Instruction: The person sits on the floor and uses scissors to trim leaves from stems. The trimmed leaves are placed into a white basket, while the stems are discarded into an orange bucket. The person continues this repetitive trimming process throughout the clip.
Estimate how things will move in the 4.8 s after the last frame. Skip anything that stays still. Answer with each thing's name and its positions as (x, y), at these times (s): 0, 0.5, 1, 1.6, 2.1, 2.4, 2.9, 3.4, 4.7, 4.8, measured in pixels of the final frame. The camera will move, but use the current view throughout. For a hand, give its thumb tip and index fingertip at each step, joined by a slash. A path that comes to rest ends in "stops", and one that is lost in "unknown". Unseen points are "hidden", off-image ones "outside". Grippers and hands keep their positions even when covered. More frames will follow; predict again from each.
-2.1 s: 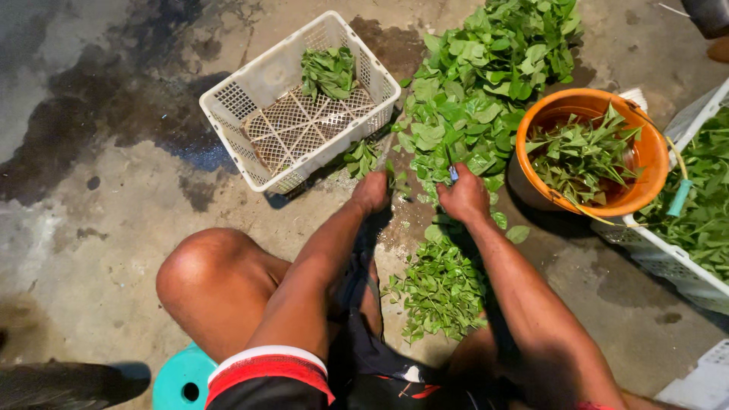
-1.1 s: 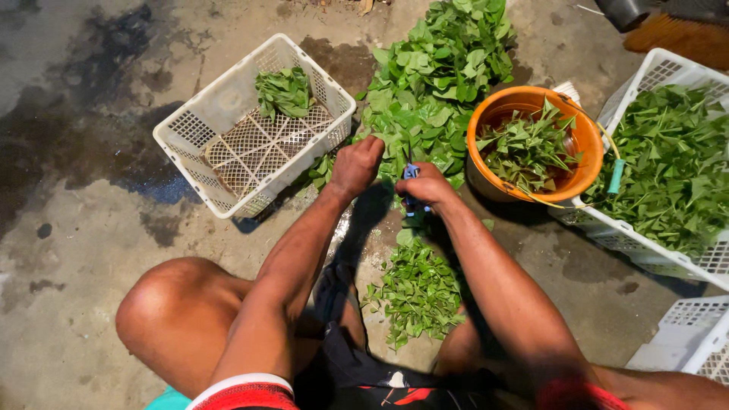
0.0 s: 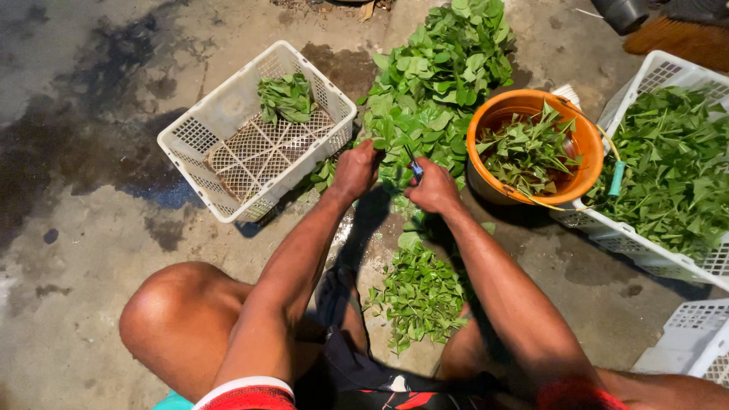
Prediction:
blue-handled scissors: (416, 167) (414, 169) (421, 168) (430, 170) (431, 165) (436, 183) (438, 208) (431, 176) (441, 161) (436, 166)
left hand: (377, 156)/(377, 151) (374, 156)/(379, 146) (376, 156)/(385, 151) (384, 161)/(383, 154) (388, 173)/(387, 168) (390, 195)/(388, 197) (378, 242)/(383, 236) (395, 214)/(398, 188) (388, 167)/(385, 160) (380, 158)/(377, 151)
right hand: (407, 192)/(411, 170) (408, 191)/(413, 176) (420, 193)/(423, 172) (431, 189)/(426, 173) (428, 187)/(426, 174) (430, 199)/(432, 195) (428, 214)/(434, 218) (416, 183)/(418, 185) (429, 168)/(426, 162) (423, 173)/(422, 165)

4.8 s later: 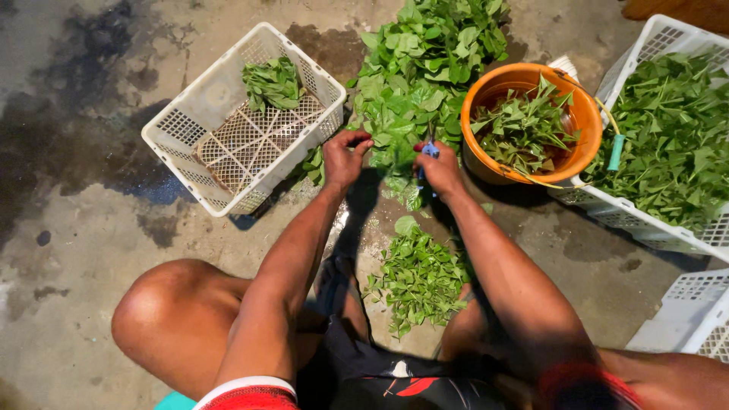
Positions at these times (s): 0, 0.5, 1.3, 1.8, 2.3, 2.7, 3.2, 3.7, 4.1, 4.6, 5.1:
blue-handled scissors: (429, 148) (406, 159) (410, 160) (407, 161) (415, 155) (422, 151) (421, 153) (420, 182) (423, 184) (435, 186) (446, 188)
left hand: (372, 143)/(368, 135) (373, 142)/(370, 135) (372, 145)/(372, 137) (376, 149)/(376, 142) (377, 151)/(374, 142) (377, 154)/(374, 147) (377, 160)/(378, 156) (370, 153)/(372, 155) (386, 154)/(385, 157) (448, 181)/(448, 183) (387, 245)/(405, 234)
right hand: (417, 156)/(415, 147) (395, 177)/(403, 162) (403, 178)/(406, 162) (398, 180)/(402, 166) (415, 180)/(414, 159) (424, 175)/(422, 159) (430, 171)/(426, 160) (424, 202)/(422, 194) (426, 204)/(425, 198) (424, 203)/(424, 194) (447, 203)/(445, 194)

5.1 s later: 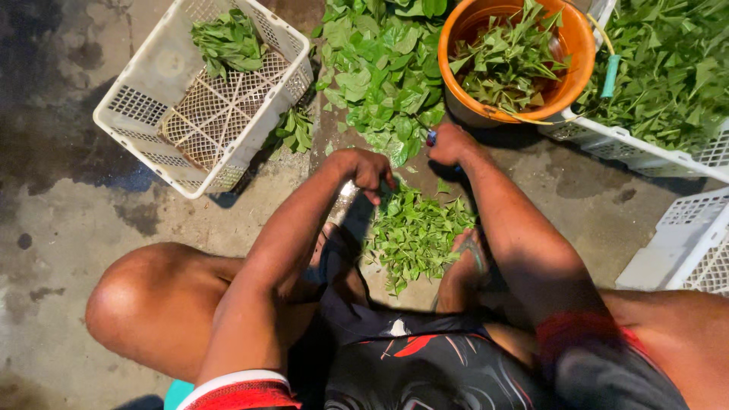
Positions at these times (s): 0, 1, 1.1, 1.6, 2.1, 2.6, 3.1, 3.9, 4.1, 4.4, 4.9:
blue-handled scissors: (432, 137) (453, 128) (456, 127) (413, 96) (413, 83) (414, 71) (414, 60) (388, 75) (382, 77) stops
large pile of broad green leaves: (382, 66) (382, 66) (382, 66) outside outside outside outside outside stops
small bunch of leafy sprigs: (294, 130) (294, 130) (294, 130) (294, 130) (294, 130) (294, 130) (294, 130) (303, 98) (306, 91) (310, 84) (304, 91)
left hand: (376, 204)/(394, 191) (391, 170)/(399, 167) (394, 163)/(402, 154) (366, 118)/(343, 63) (352, 90)/(351, 47) (366, 55)/(353, 20) (389, 57)/(388, 1) (297, 89)/(280, 81) (304, 78)/(284, 73) (298, 77)/(295, 76) (299, 81)/(289, 69)
right hand: (434, 152)/(432, 143) (463, 154)/(471, 145) (450, 148)/(462, 140) (400, 121)/(425, 59) (388, 101)/(387, 58) (382, 67)/(395, 36) (402, 70)/(442, 32) (380, 90)/(397, 72) (375, 90)/(390, 74) (375, 90)/(388, 78) (376, 91)/(388, 81)

